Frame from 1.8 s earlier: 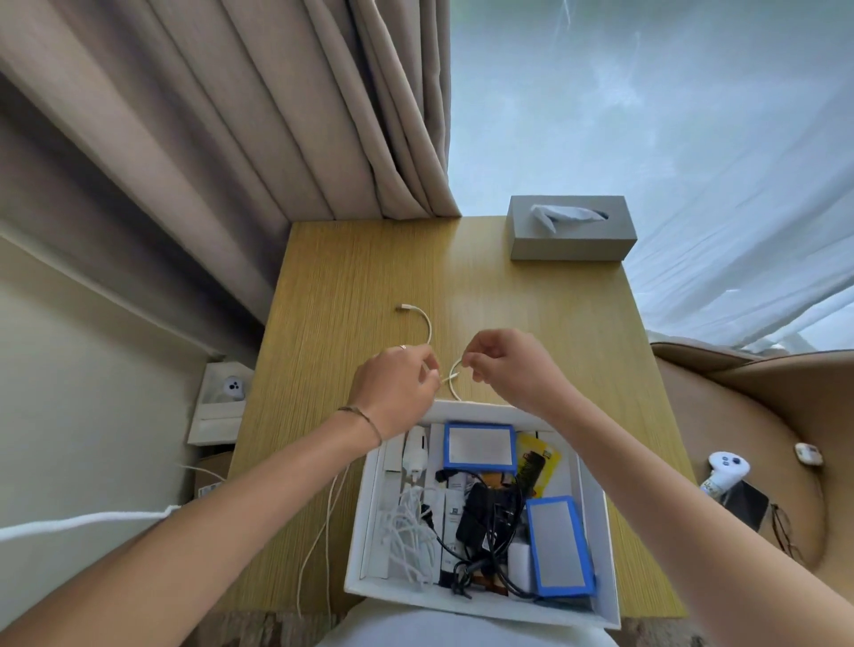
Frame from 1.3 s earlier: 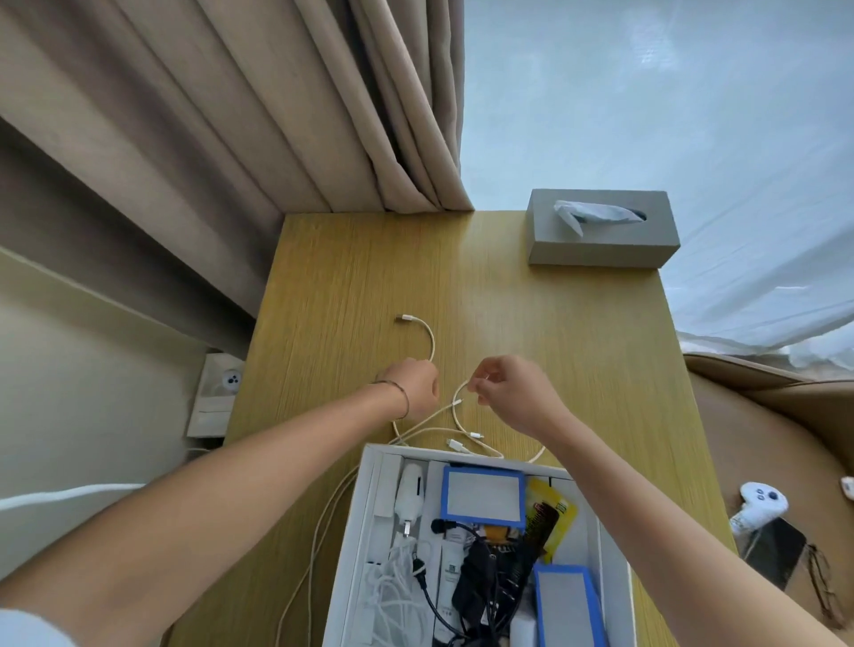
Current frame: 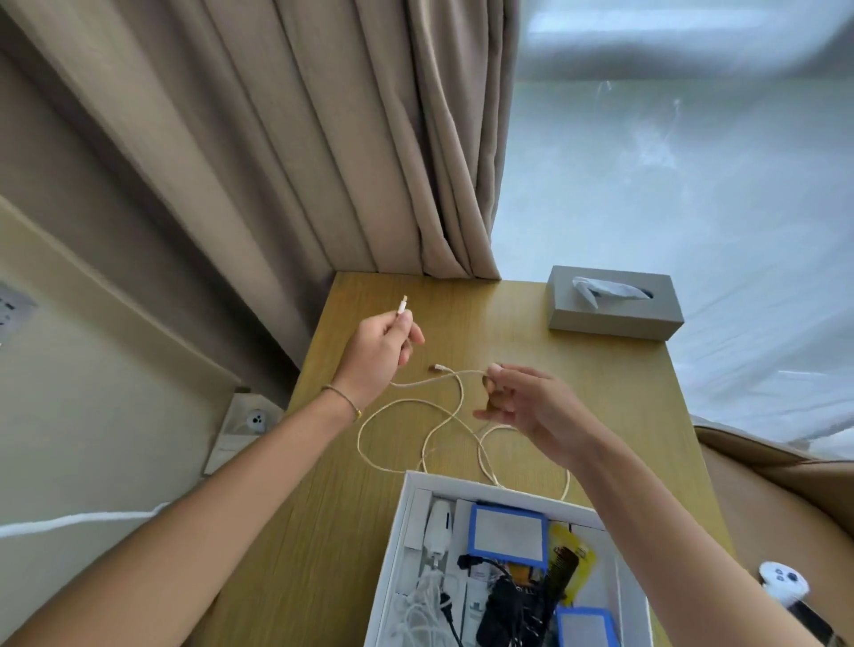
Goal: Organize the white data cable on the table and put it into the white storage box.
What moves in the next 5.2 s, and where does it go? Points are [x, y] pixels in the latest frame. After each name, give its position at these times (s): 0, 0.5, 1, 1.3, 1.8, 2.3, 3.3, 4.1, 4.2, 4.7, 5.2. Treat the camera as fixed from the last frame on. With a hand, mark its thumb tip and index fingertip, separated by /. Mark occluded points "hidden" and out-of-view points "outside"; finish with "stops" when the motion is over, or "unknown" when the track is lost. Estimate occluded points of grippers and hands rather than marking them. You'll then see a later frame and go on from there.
white data cable: [424, 404] [461, 418] [432, 410] [431, 415] [473, 444] [448, 440] [477, 419] [474, 458] [475, 457] [445, 479] [452, 505]
left hand: [405, 312]/[418, 344] [471, 368]/[470, 407] [400, 341]/[431, 376] [428, 357]/[465, 393] [514, 469]/[469, 462] [468, 402]/[504, 407] [489, 415]/[492, 460] [496, 464]/[482, 510] [513, 478]/[492, 518] [440, 420]/[460, 475] [477, 495]/[464, 538]
right hand: [484, 371]/[485, 390] [475, 361]/[468, 379] [448, 430]/[432, 466] [434, 456]/[427, 495] [496, 396]/[503, 433] [504, 408]/[478, 421] [510, 397]/[502, 428] [485, 431]/[487, 460] [485, 427]/[487, 457] [453, 500]/[446, 543] [511, 526]/[500, 545]

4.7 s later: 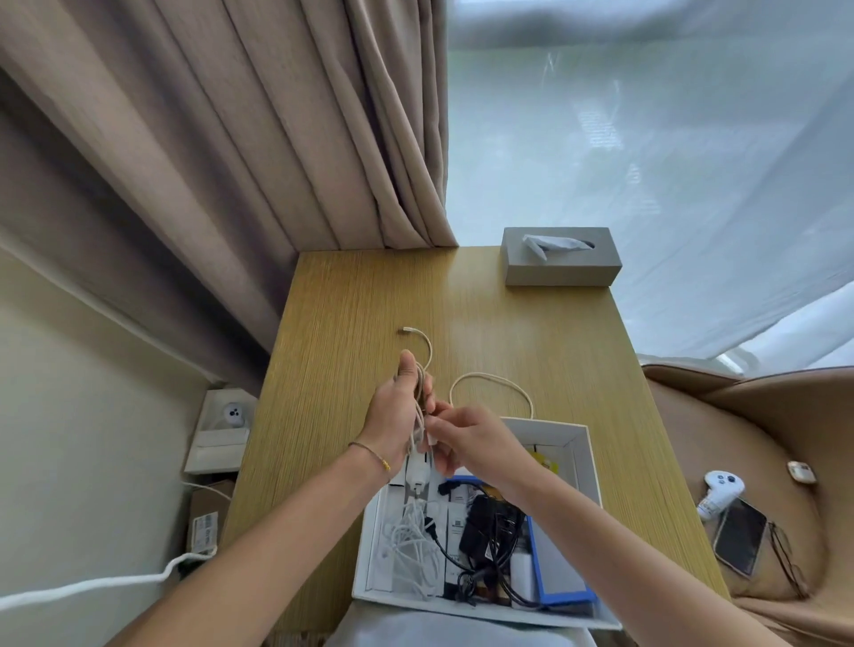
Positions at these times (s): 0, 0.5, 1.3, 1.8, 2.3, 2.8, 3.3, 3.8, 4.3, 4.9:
white data cable: [419, 416] [429, 446] [463, 504] [508, 512] stops
white data cable: [460, 378] [460, 378] [460, 378] [460, 378] [460, 378] [452, 388] [451, 381] [448, 367] [460, 326] [465, 300]
left hand: [406, 349]/[428, 394] [447, 422]/[438, 457] [494, 518]/[464, 458] [474, 402]/[461, 399] [417, 367]/[420, 372] [411, 364]/[413, 367] [427, 366]/[418, 365] [438, 339]/[444, 351] [455, 302]/[457, 302] [451, 262]/[456, 266]
right hand: [423, 418]/[421, 453] [478, 440]/[469, 456] [501, 443]/[487, 458] [506, 374]/[492, 384] [473, 361]/[463, 367] [470, 369]/[463, 367] [464, 352]/[466, 350] [459, 345]/[461, 339] [470, 299]/[468, 310] [461, 349]/[448, 280]

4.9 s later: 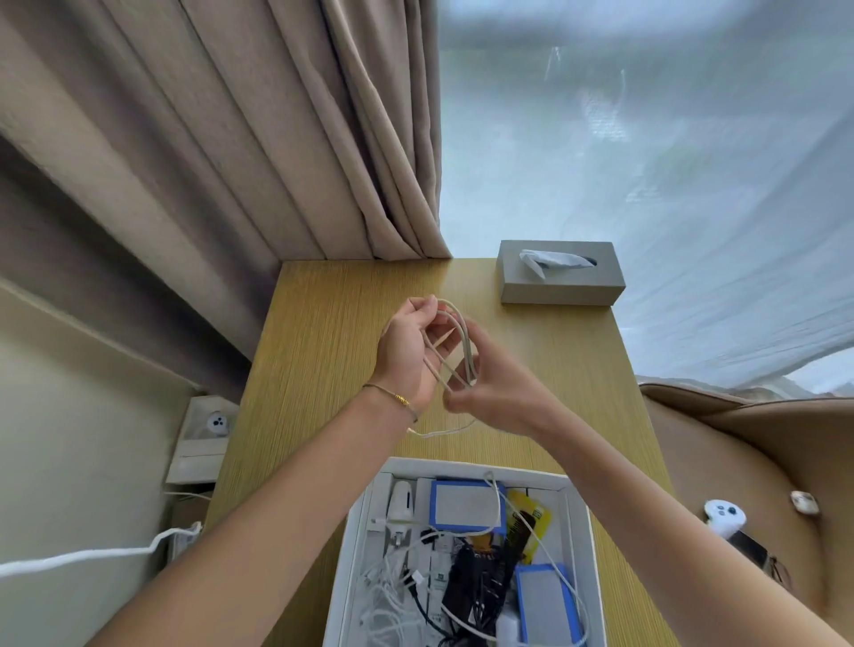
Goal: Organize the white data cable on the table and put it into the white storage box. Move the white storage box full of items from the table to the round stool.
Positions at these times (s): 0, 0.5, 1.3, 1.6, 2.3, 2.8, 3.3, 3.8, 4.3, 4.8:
white storage box: [467, 567] [467, 567] [467, 567] [467, 567] [467, 567] [467, 567] [466, 562] [474, 546] [479, 593] outside
white data cable: [450, 354] [483, 381] [454, 517] [457, 546] [465, 556] [464, 577] stops
left hand: [436, 302]/[441, 310] [461, 475]/[462, 431] [428, 519]/[437, 503] [416, 576]/[430, 583] [397, 545]/[402, 549] [358, 541]/[334, 570] [349, 546]/[325, 589] [356, 517]/[336, 556] [365, 507]/[334, 536] outside
right hand: [446, 401]/[433, 322] [483, 411]/[470, 378] [459, 548]/[442, 494] [473, 579]/[454, 482] [450, 563]/[467, 491] [549, 535]/[551, 549] [585, 568]/[610, 626] [601, 568]/[619, 625] outside outside

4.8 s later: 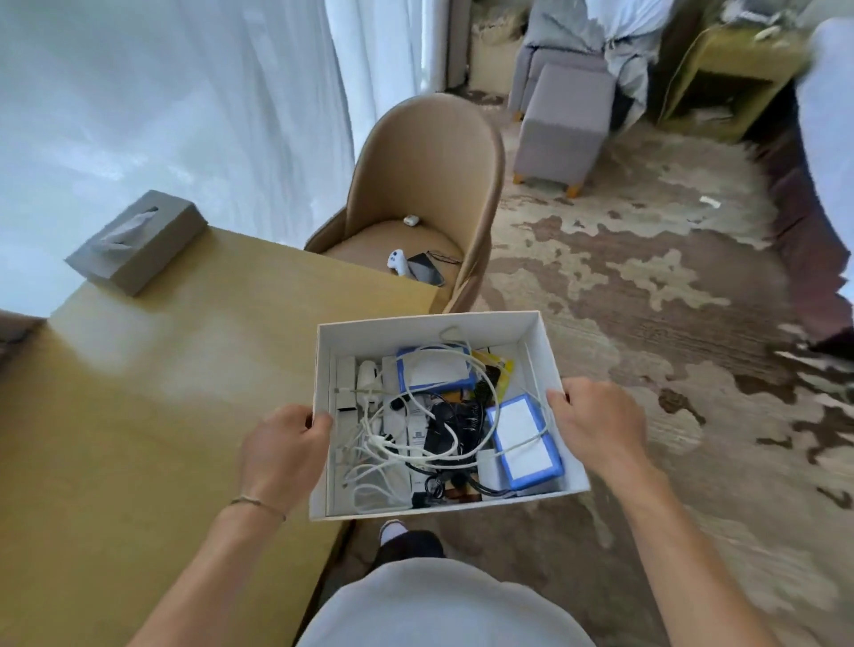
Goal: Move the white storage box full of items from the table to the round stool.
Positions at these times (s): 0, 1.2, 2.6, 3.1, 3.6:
white storage box: [442, 414] outside hidden hidden outside
left hand: [320, 411]/[308, 449] outside outside outside outside

